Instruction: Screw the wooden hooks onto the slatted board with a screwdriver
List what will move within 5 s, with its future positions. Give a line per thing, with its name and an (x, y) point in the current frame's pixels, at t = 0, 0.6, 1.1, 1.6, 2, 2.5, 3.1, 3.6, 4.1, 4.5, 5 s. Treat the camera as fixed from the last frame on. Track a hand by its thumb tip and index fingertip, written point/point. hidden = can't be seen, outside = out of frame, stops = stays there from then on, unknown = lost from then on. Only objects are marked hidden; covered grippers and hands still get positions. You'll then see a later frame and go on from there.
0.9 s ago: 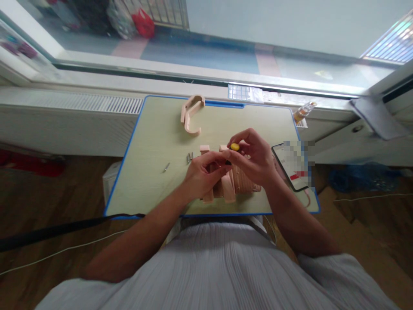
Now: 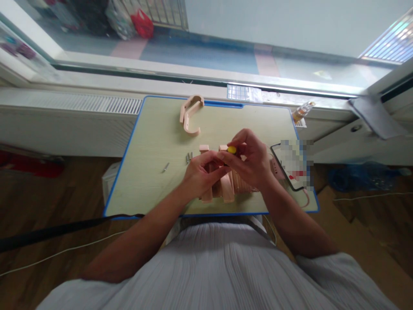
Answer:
right hand: (215, 157)/(233, 150) (224, 154)/(231, 147) (227, 153)/(227, 143) (217, 158)/(236, 151) (226, 156)/(223, 148) (218, 155)/(238, 153) (221, 155)/(229, 150) (217, 159)/(228, 153) (230, 163)/(221, 147) (221, 165)/(226, 155) (224, 163)/(222, 153)

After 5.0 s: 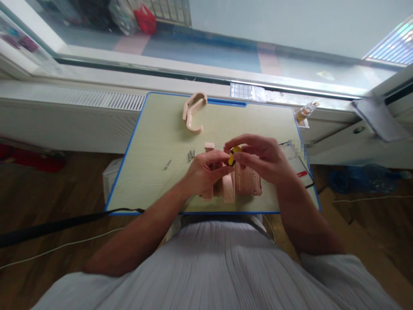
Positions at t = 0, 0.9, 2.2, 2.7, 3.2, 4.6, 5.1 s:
right hand: (228, 161)/(226, 151) (232, 159)/(226, 150) (222, 162)/(243, 155) (225, 158)/(245, 154) (234, 160)/(232, 154) (229, 165)/(238, 159) (230, 160)/(230, 151)

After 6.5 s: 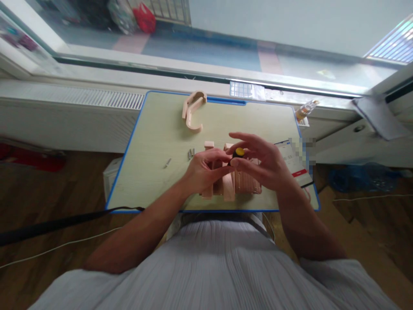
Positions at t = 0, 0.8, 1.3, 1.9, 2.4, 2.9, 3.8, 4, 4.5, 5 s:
yellow and black screwdriver: (237, 155) (237, 156) (240, 156) (243, 160) (261, 158) (277, 171) (276, 169) (263, 182) (258, 182) (250, 179)
curved wooden hook: (189, 115) (189, 115) (189, 115) (189, 115) (189, 115) (190, 116) (248, 159) (245, 166) (240, 167) (243, 165)
left hand: (236, 169)/(234, 163) (236, 171)/(232, 163) (236, 170)/(236, 165) (230, 167)/(229, 165) (196, 127)/(187, 116) (200, 133)/(197, 129) (244, 135)/(247, 135) (241, 145)/(249, 143) (233, 149)/(230, 138) (217, 151)/(219, 137)
right hand: (230, 164)/(227, 144) (226, 161)/(231, 152) (226, 160)/(234, 153) (225, 161)/(232, 165) (249, 155)/(251, 157) (265, 169)/(262, 165) (254, 187)/(263, 170) (251, 194)/(251, 186) (250, 191)/(247, 187) (245, 191)/(239, 187)

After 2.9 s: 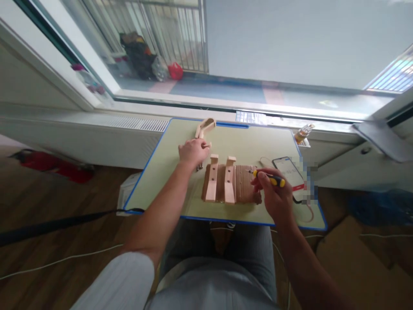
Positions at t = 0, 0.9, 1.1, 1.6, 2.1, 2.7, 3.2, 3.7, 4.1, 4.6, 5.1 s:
yellow and black screwdriver: (270, 177) (268, 175) (259, 189) (256, 189) (248, 186) (243, 188) (244, 187) (247, 179) (255, 178) (248, 183) (246, 182)
curved wooden hook: (201, 135) (244, 165) (243, 173) (239, 174) (241, 172) (237, 172) (237, 170) (239, 175) (245, 173) (240, 177) (237, 176)
left hand: (208, 148)/(207, 146) (241, 147)/(245, 148) (241, 157)/(248, 156) (234, 159)/(232, 152) (221, 161)/(223, 150) (217, 161)/(222, 160) (217, 160)/(222, 159) (218, 163)/(219, 150) (217, 164)/(219, 161) (214, 164)/(217, 163) (213, 165)/(217, 164)
right hand: (259, 174)/(258, 173) (251, 191)/(257, 175) (249, 200)/(248, 191) (249, 198)/(245, 193) (244, 197)/(238, 192) (240, 199)/(233, 192) (241, 199)/(234, 190) (244, 194)/(237, 183) (250, 190)/(246, 181) (244, 195)/(240, 186) (241, 193)/(238, 186)

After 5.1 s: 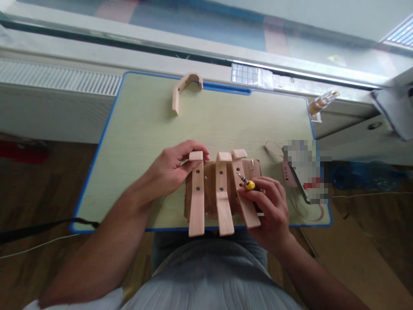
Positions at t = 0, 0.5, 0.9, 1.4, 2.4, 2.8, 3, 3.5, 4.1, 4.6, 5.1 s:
yellow and black screwdriver: (252, 187) (252, 191) (252, 190) (251, 190) (255, 190) (253, 191) (254, 191) (277, 204) (357, 245) (313, 197) (313, 184)
small metal screw: hidden hidden hidden hidden hidden hidden hidden (177, 163) (225, 190) (251, 190) (253, 185)
left hand: (202, 162)/(208, 158) (201, 161)/(208, 159) (200, 162)/(207, 159) (201, 163)/(206, 149) (180, 165)/(183, 159) (176, 163)/(181, 161) (175, 162)/(179, 162) (170, 163)/(172, 164) (220, 195)/(222, 193) (249, 196)/(246, 192) (252, 191)/(249, 187)
right hand: (244, 201)/(241, 194) (244, 202)/(241, 199) (243, 200)/(241, 197) (243, 203)/(241, 198) (249, 206)/(243, 200) (248, 206)/(242, 201) (249, 206)/(242, 200) (263, 219)/(263, 208) (324, 242)/(312, 221) (292, 203)/(279, 189) (298, 192)/(278, 177)

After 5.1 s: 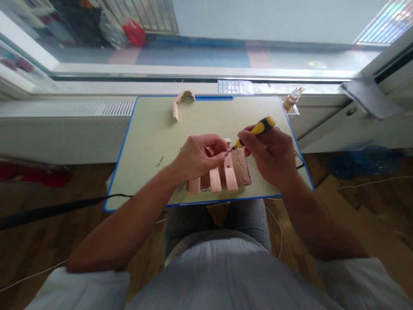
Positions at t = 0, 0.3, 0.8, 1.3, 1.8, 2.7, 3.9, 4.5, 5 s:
yellow and black screwdriver: (254, 133) (254, 133) (246, 134) (238, 130) (231, 133) (228, 138) (230, 139) (229, 140) (230, 136)
left hand: (228, 155)/(227, 155) (228, 157)/(227, 157) (228, 158)/(225, 159) (227, 154)/(226, 158) (226, 153)/(227, 156) (224, 155)/(223, 156) (224, 154)/(221, 162) (224, 155)/(222, 159) (215, 140)/(215, 140)
right hand: (240, 135)/(239, 138) (239, 134)/(241, 138) (229, 141)/(236, 145) (225, 138)/(236, 145) (224, 139)/(232, 146) (224, 145)/(231, 150) (222, 146)/(227, 151) (223, 147)/(229, 152) (220, 144)/(231, 149)

